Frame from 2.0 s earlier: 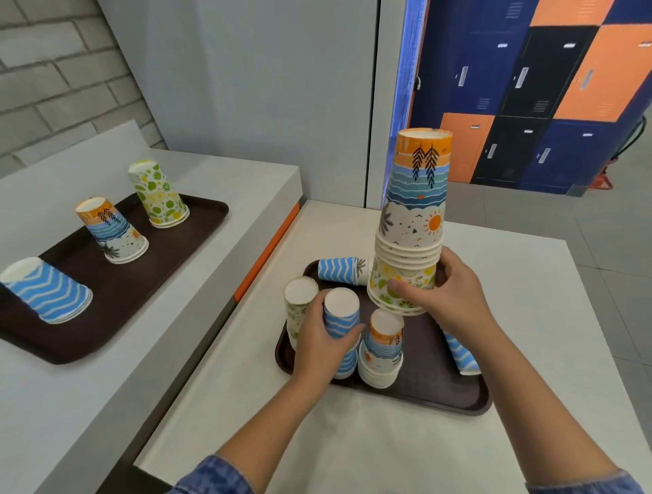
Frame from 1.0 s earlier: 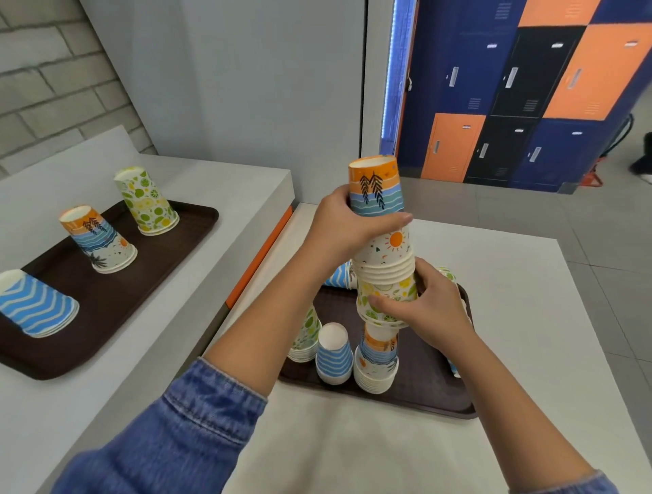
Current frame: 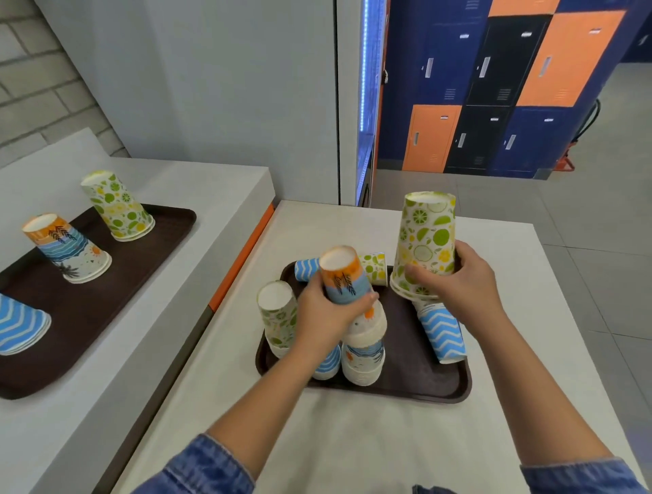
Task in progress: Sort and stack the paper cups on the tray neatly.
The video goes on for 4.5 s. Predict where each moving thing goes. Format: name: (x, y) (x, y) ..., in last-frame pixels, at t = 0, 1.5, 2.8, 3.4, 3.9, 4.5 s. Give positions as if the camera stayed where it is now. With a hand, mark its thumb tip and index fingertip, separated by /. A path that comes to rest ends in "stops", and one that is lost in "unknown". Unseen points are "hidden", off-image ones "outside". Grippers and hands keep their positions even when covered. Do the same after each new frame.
beach print cup stack: (352, 293) (365, 333) stops
green citrus cup stack: (425, 245) (273, 312) stops
blue wave cup stack: (307, 270) (307, 270) (314, 266) (296, 157) (290, 113) (311, 302)
beach print cup stack: (338, 269) (338, 269) (345, 268) (319, 201) (323, 208) (399, 191)
green citrus cup stack: (374, 269) (374, 269) (364, 270) (335, 235) (335, 272) (400, 285)
left hand: (376, 299)/(350, 273) (240, 246)/(242, 240) (305, 266)/(294, 258) (303, 141)/(299, 142) (309, 89)/(296, 90) (338, 302)/(306, 274)
right hand: (406, 269)/(426, 247) (263, 338)/(292, 307) (369, 286)/(369, 264) (323, 242)/(336, 217) (318, 272)/(332, 243) (381, 285)/(397, 252)

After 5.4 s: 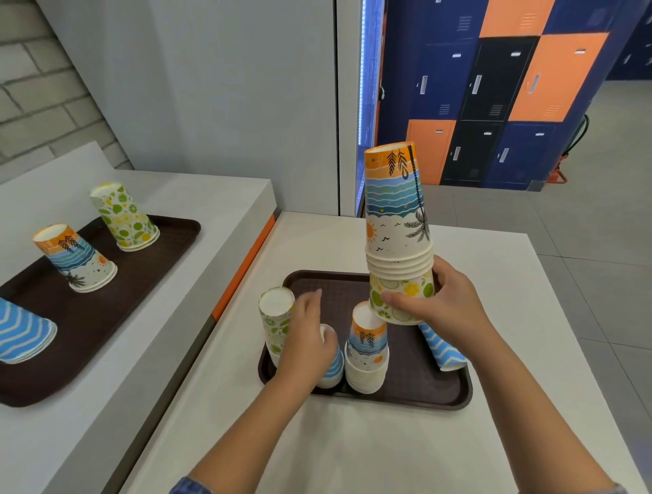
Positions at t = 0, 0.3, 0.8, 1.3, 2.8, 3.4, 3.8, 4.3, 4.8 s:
beach print cup stack: (397, 208) (385, 213) (385, 215) (335, 178) hidden hidden hidden hidden hidden
green citrus cup stack: (401, 297) (394, 300) (396, 300) (408, 274) (271, 303) (288, 328) stops
blue wave cup stack: (444, 349) (444, 349) (444, 349) (444, 349) (444, 349) (444, 349) (440, 337) (465, 322) (507, 265)
beach print cup stack: (414, 302) (414, 302) (414, 302) (414, 302) (414, 302) (414, 302) (428, 305) (449, 291) (452, 252)
green citrus cup stack: (425, 284) (425, 284) (425, 284) (425, 284) (425, 284) (425, 284) (420, 284) (418, 268) (398, 250)
left hand: (331, 323)/(318, 285) (407, 210)/(378, 184) (414, 232)/(382, 199) (370, 185)/(341, 167) (201, 278)/(205, 270) (256, 245)/(261, 239) (352, 227)/(356, 222) (434, 273)/(438, 245) (432, 272)/(442, 226)
right hand: (384, 298)/(399, 264) (374, 301)/(389, 267) (376, 300)/(390, 269) (393, 303)/(408, 271) (256, 325)/(278, 282) (283, 312)/(310, 266) (420, 327)/(452, 323) (453, 340)/(463, 313) (513, 276)/(524, 257)

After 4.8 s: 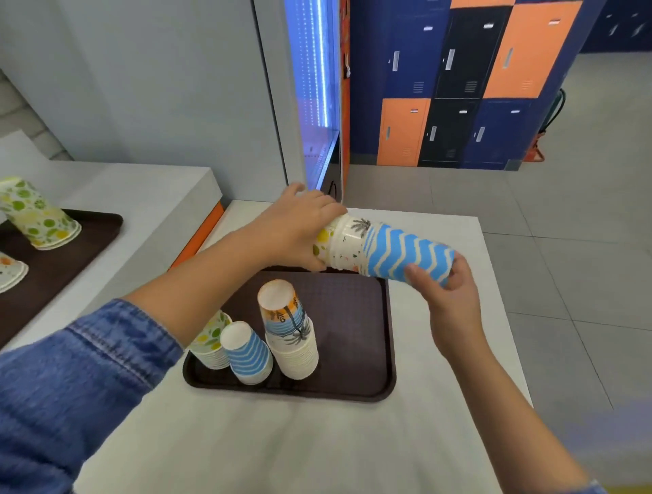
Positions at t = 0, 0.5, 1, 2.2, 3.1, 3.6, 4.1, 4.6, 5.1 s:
green citrus cup stack: (212, 339) (212, 339) (212, 339) (212, 339) (212, 339) (212, 339) (212, 339) (212, 339) (226, 321)
blue wave cup stack: (407, 256) (224, 126) (148, 170) (209, 327) (238, 351) stops
beach print cup stack: (350, 243) (206, 207) (130, 257) (42, 243) (56, 263) (141, 191) (216, 321) (223, 320) (258, 290)
green citrus cup stack: (320, 240) (219, 265) (171, 313) (116, 323) (147, 339) (157, 309) (152, 245) (193, 304) (230, 277)
left hand: (332, 265)/(345, 215) (231, 255)/(215, 223) (176, 304)/(165, 271) (120, 309)/(92, 287) (147, 331)/(135, 290) (162, 333)/(138, 305) (169, 266)/(132, 237) (210, 318)/(183, 286) (242, 298)/(214, 266)
right hand: (403, 269)/(425, 247) (216, 108)/(218, 106) (123, 151)/(137, 153) (188, 323)/(211, 283) (88, 260)/(128, 230) (186, 181)/(209, 162) (252, 326)/(274, 279) (264, 324)/(284, 278) (284, 298)/(309, 251)

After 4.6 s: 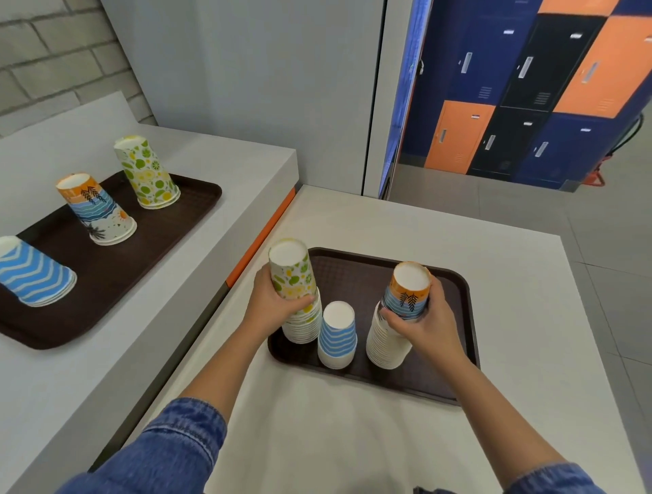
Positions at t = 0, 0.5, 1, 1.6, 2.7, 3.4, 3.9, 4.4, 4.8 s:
blue wave cup stack: (327, 345) (327, 345) (327, 345) (327, 345) (329, 323) outside outside (3, 282) hidden
green citrus cup stack: (302, 330) (330, 302) (323, 303) (323, 303) hidden hidden hidden hidden hidden
blue wave cup stack: (337, 334) (337, 334) (337, 330) (338, 315) (368, 264) (144, 209) outside outside (6, 254)
beach print cup stack: (401, 306) (418, 281) (409, 271) stops
green citrus cup stack: (293, 282) (324, 261) stops
left hand: (317, 299)/(289, 263) (342, 283)/(311, 248) (297, 301)/(281, 281) (302, 344)/(304, 316) (344, 333)/(321, 311) outside (34, 253)/(0, 246) outside outside
right hand: (380, 313)/(411, 271) (396, 290)/(423, 248) (323, 342)/(343, 303) (326, 318)/(343, 289) (365, 263)/(378, 246) (136, 197)/(153, 188) outside outside (51, 232)/(64, 197)

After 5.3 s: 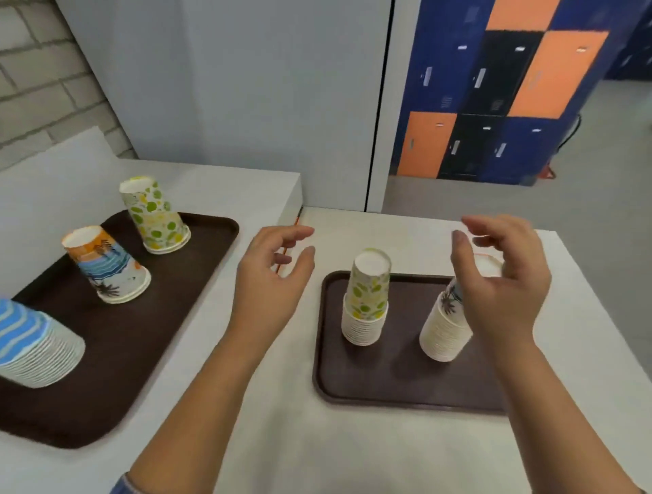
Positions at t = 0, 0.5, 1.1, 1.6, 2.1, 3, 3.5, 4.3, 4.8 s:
beach print cup stack: hidden hidden (459, 340) (465, 317) (452, 286) (370, 214) (54, 152) (86, 249) (98, 280)
beach print cup stack: (451, 316) (455, 299) (468, 284) (509, 238) (530, 222) (468, 185) (257, 164) (65, 129) (63, 223)
left hand: (310, 248)/(314, 228) (433, 321)/(426, 302) (459, 338)/(426, 300) (494, 330)/(469, 299) (477, 292)/(444, 271) (395, 206)/(362, 193) (100, 141)/(56, 135) (122, 238)/(73, 241) (130, 272)/(35, 277)
right hand: (460, 231)/(467, 217) (454, 302)/(470, 275) (474, 287)/(490, 260) (525, 231)/(533, 218) (556, 209)/(561, 206) (496, 165)/(485, 168) (250, 137)/(258, 148) (21, 120)/(55, 106) (28, 239)/(51, 211)

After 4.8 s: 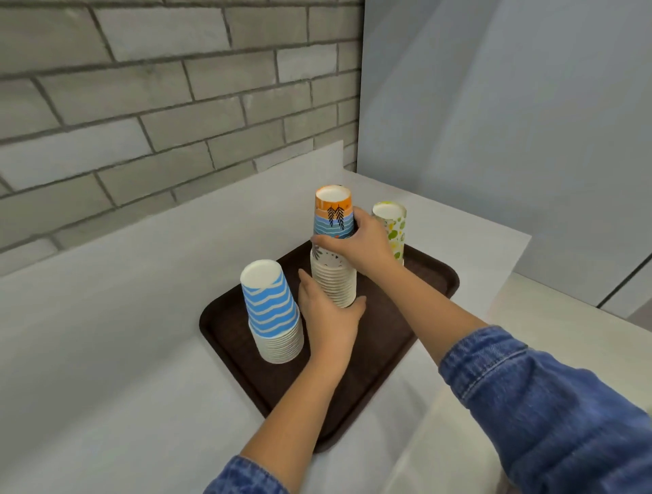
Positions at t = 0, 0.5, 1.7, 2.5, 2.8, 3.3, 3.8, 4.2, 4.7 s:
beach print cup stack: (333, 232) (353, 260) (353, 260) (353, 260) (353, 260) (353, 260) (353, 260) (353, 260) hidden
beach print cup stack: outside outside outside outside outside outside (537, 243) (421, 146) (334, 203)
beach print cup stack: outside outside outside outside outside outside (345, 148) (337, 210) (335, 259)
left hand: (364, 296)/(296, 269) (416, 317)/(392, 284) outside outside outside outside (375, 159)/(336, 138) (361, 226)/(326, 214) (349, 262)/(288, 227)
right hand: (311, 241)/(329, 219) (512, 276)/(530, 243) outside outside outside outside (541, 223)/(545, 220) (411, 134)/(427, 127) (312, 206)/(333, 177)

